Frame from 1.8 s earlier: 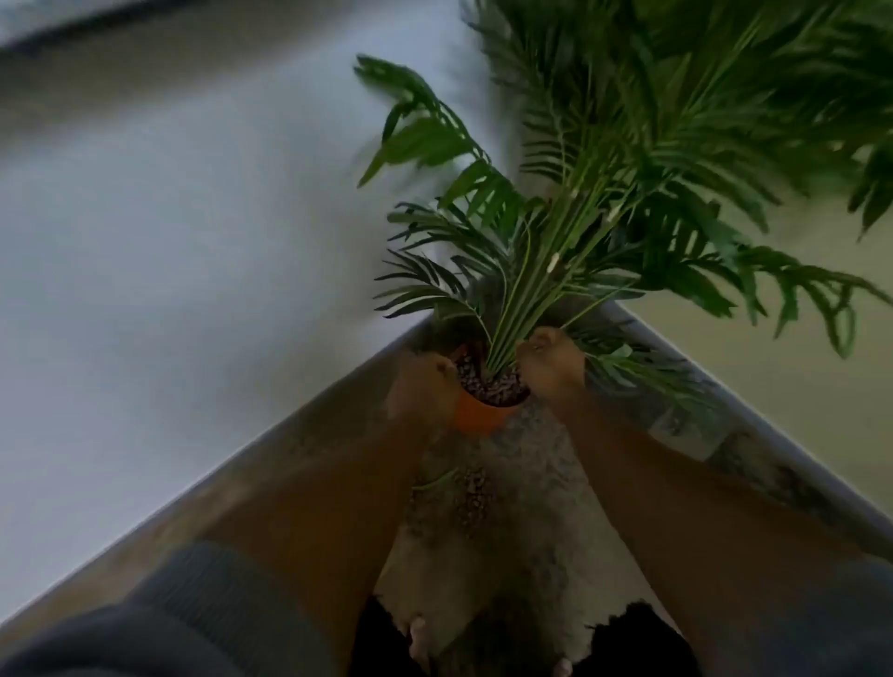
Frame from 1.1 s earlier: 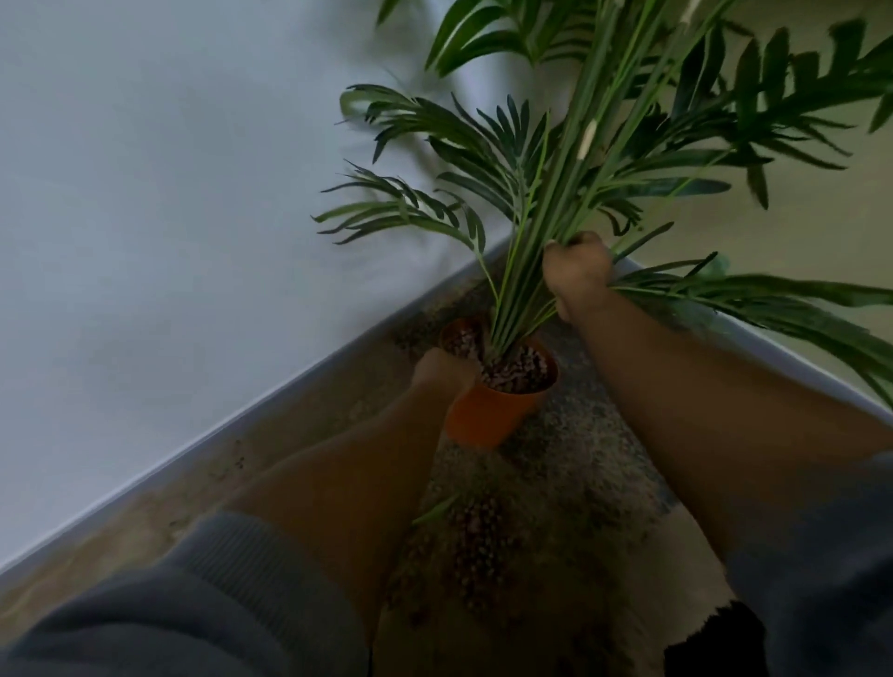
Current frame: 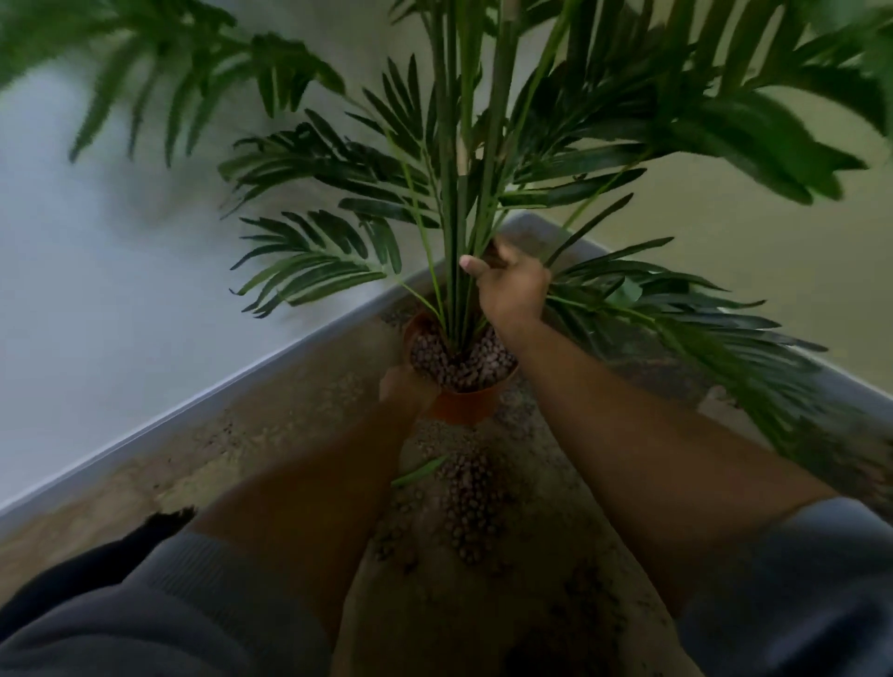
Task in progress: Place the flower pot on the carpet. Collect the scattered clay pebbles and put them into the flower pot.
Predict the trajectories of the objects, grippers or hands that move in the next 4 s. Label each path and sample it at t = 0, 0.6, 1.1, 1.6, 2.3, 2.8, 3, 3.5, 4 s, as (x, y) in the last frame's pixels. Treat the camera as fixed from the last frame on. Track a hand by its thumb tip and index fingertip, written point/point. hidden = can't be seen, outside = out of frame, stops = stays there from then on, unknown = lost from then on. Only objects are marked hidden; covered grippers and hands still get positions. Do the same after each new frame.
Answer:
bunch of brown clay pebbles: (472, 500) (472, 500) (472, 500) (474, 508) (467, 514) (467, 519) (462, 515) (453, 421) (456, 363)
left hand: (435, 380)/(430, 391) (427, 414)/(427, 398) (428, 434)/(441, 462) (466, 478)/(468, 457) (451, 486)/(461, 478) (453, 495)/(455, 498) (454, 488)/(457, 495) (412, 398)/(422, 395) (414, 346)/(443, 347)
right hand: (466, 254)/(481, 244) (451, 322)/(465, 309) (479, 463)/(482, 455) (476, 488)/(489, 444) (472, 497)/(469, 485) (476, 509)/(471, 496) (481, 498)/(471, 493) (466, 402)/(458, 400) (488, 359)/(472, 349)

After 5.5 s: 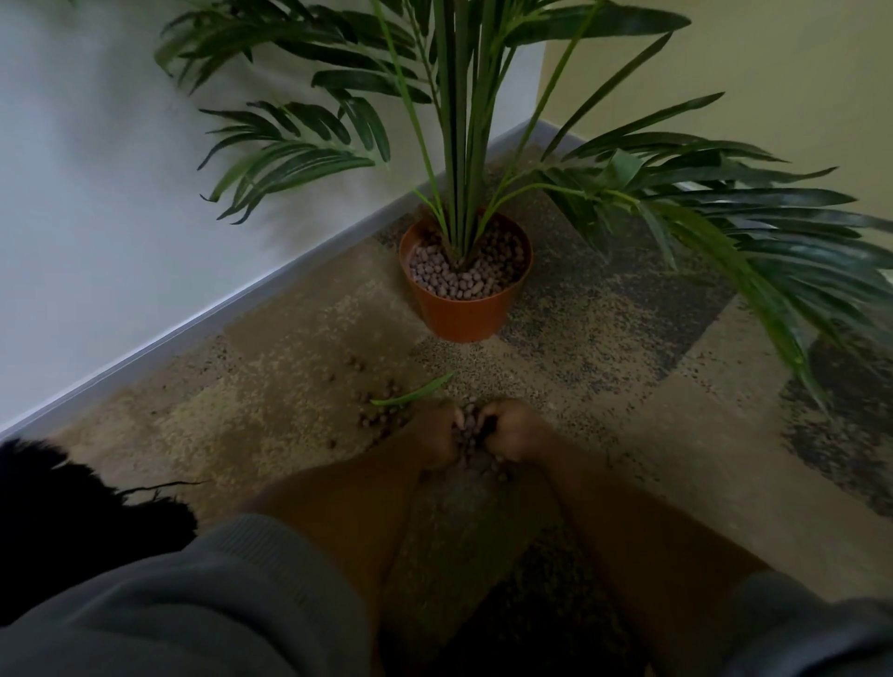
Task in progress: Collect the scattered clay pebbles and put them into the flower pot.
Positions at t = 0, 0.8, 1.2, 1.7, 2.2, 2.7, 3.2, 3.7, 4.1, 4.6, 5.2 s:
bunch of brown clay pebbles: (472, 436) (471, 426) (469, 412) (464, 411) (463, 396) (454, 280) (469, 445) (469, 445) (472, 440) (473, 446) (474, 436)
left hand: (459, 452)/(461, 435) (451, 412)/(450, 402) (458, 406)/(455, 386) (449, 386)/(460, 385) (445, 360)/(457, 357) (411, 280)/(436, 259) (407, 284)/(432, 276) (432, 375)/(437, 365) (471, 466)/(470, 426) (465, 460)/(465, 459) (451, 433)/(467, 422)
right hand: (488, 437)/(481, 432) (484, 415)/(488, 411) (485, 396)/(484, 397) (478, 399)/(472, 401) (477, 395)/(465, 388) (488, 274)/(472, 261) (497, 276)/(481, 271) (481, 420)/(486, 413) (491, 498)/(489, 418) (475, 455)/(476, 450) (482, 416)/(485, 418)

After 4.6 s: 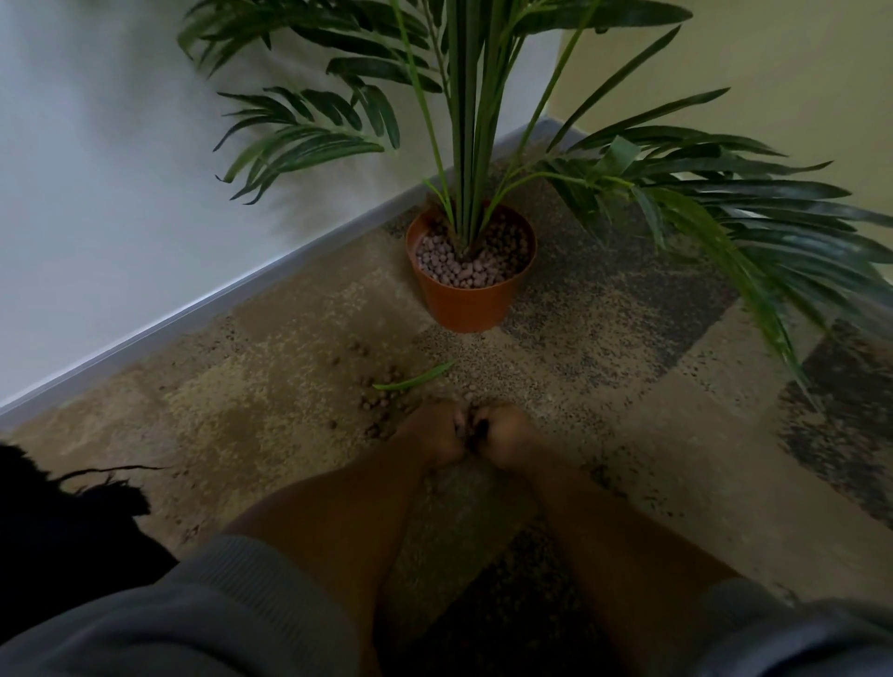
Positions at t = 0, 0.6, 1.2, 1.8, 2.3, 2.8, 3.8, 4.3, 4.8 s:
bunch of brown clay pebbles: (470, 431) (471, 422) (465, 391) (474, 272) (473, 249) (460, 438) (460, 438) (467, 428) (464, 437)
left hand: (462, 445)/(462, 443) (449, 418)/(466, 408) (455, 372)/(479, 375) (441, 267)/(456, 261) (425, 227)/(453, 226) (427, 296)/(439, 293) (479, 386)/(489, 380) (463, 428)/(461, 427) (460, 441)/(454, 438)
right hand: (472, 441)/(473, 436) (480, 402)/(483, 404) (476, 362)/(458, 358) (504, 252)/(482, 241) (513, 212)/(486, 216) (556, 260)/(546, 250) (510, 365)/(502, 363) (462, 468)/(467, 435) (464, 444)/(463, 433)

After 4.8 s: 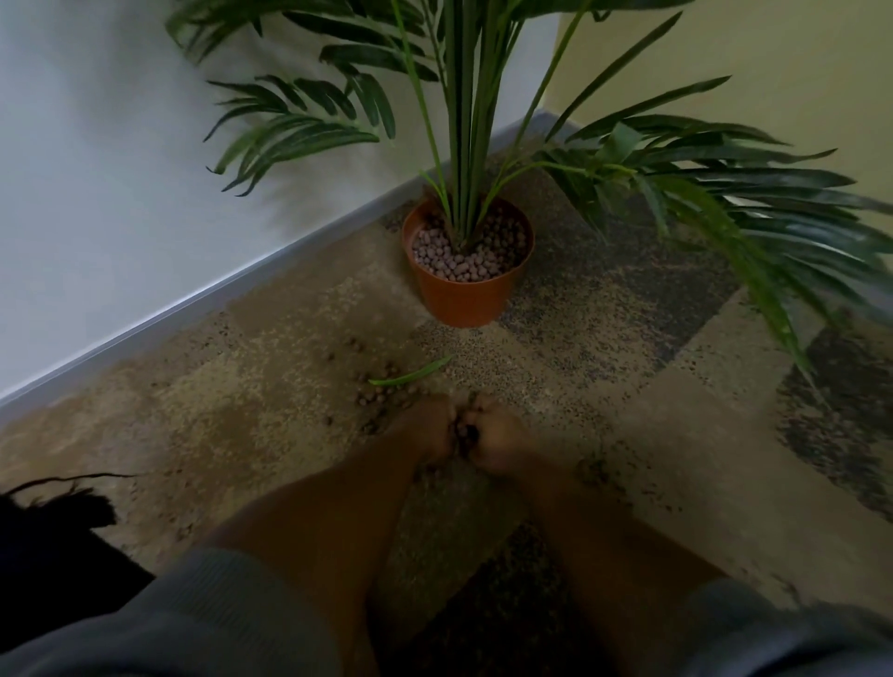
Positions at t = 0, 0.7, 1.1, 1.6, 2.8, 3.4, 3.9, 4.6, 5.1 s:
bunch of brown clay pebbles: (462, 433) (469, 419) (470, 317) (477, 245) (394, 413) (444, 451) (421, 457) (432, 448) (462, 427)
left hand: (457, 437)/(451, 435) (457, 412)/(472, 407) (428, 309)/(444, 302) (440, 222)/(462, 215) (483, 426)/(479, 413) (451, 412)/(458, 402) (412, 443)/(410, 450) (429, 472)/(425, 456) (401, 425)/(415, 430)
right hand: (462, 440)/(460, 429) (478, 409)/(478, 402) (498, 291)/(472, 285) (524, 234)/(504, 239) (561, 458)/(565, 461) (443, 487)/(452, 436) (428, 487)/(428, 461) (450, 450)/(447, 444) (451, 408)/(453, 408)

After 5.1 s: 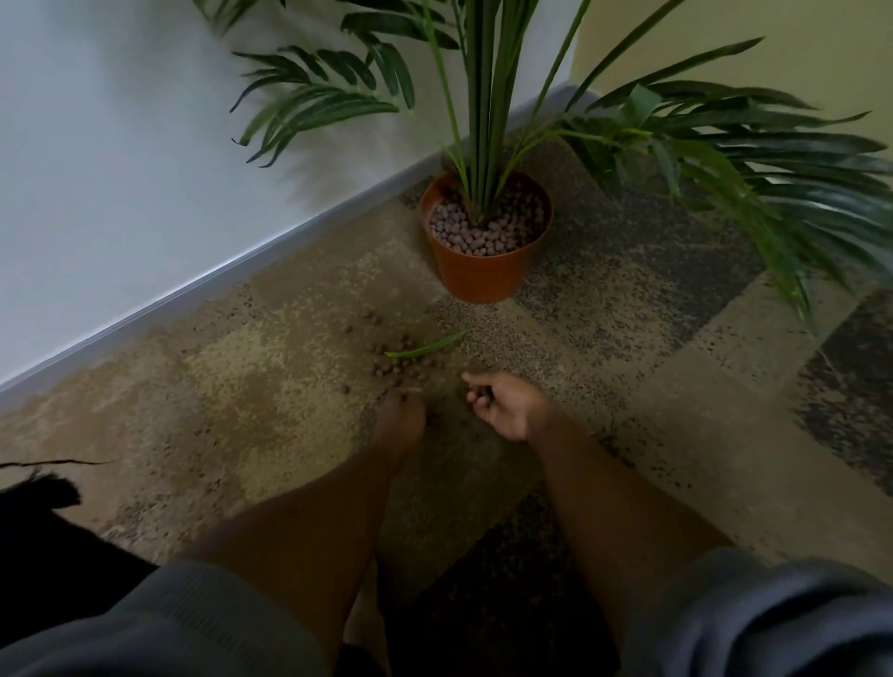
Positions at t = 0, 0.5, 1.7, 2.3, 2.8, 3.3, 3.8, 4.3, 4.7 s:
bunch of brown clay pebbles: (474, 398) (488, 254) (427, 418) (444, 408) (450, 414) (462, 419) (467, 396) (481, 273) (489, 218)
left hand: (415, 394)/(428, 401) (439, 236)/(442, 239) (447, 359)/(448, 360) (443, 435)/(427, 395) (447, 416)/(439, 410) (462, 426)/(458, 417) (449, 396)/(449, 390) (422, 261)/(453, 243) (435, 181)/(470, 185)
right hand: (464, 379)/(466, 379) (526, 231)/(500, 231) (504, 374)/(507, 376) (459, 395)/(459, 383) (467, 432)/(459, 426) (482, 447)/(468, 440) (488, 380)/(484, 366) (531, 251)/(501, 250) (540, 207)/(515, 213)

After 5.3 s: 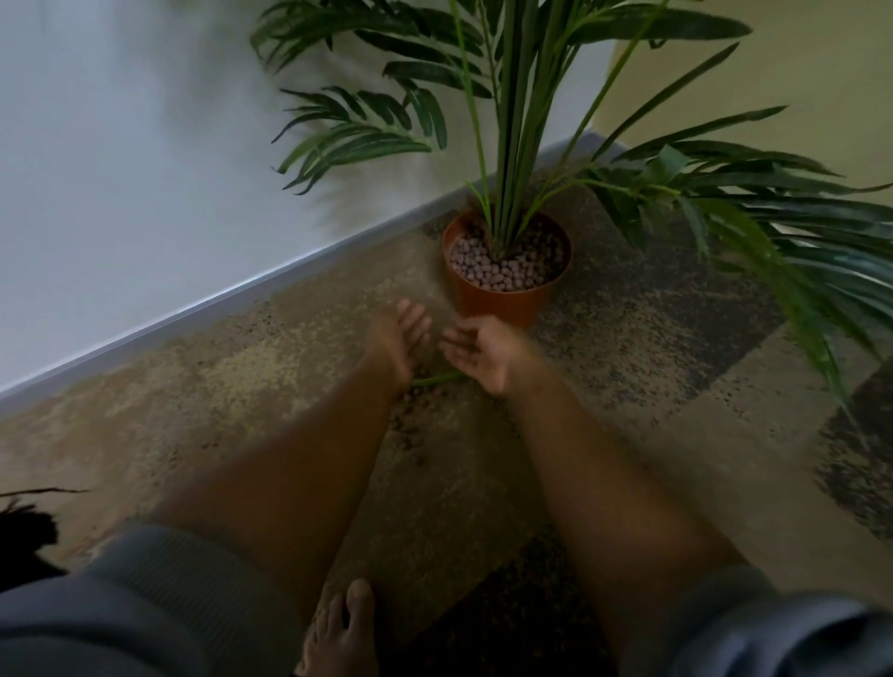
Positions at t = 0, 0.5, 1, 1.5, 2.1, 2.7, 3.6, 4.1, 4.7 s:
bunch of brown clay pebbles: (412, 426) (406, 418) (409, 424) (417, 426) (392, 430) (403, 431) (446, 322) (503, 258) (510, 244)
left hand: (390, 309)/(416, 300) (392, 413)/(392, 401) (411, 436)/(409, 425) (412, 445)/(411, 436) (374, 423)/(378, 421) (346, 421)/(358, 413) (389, 334)/(407, 314) (470, 229)/(497, 225) (441, 254)/(459, 250)
right hand: (457, 330)/(446, 327) (411, 466)/(416, 433) (423, 442)/(416, 428) (434, 422)/(429, 415) (398, 444)/(402, 428) (418, 421)/(417, 414) (480, 293)/(459, 290) (552, 241)/(523, 227) (497, 266)/(482, 259)

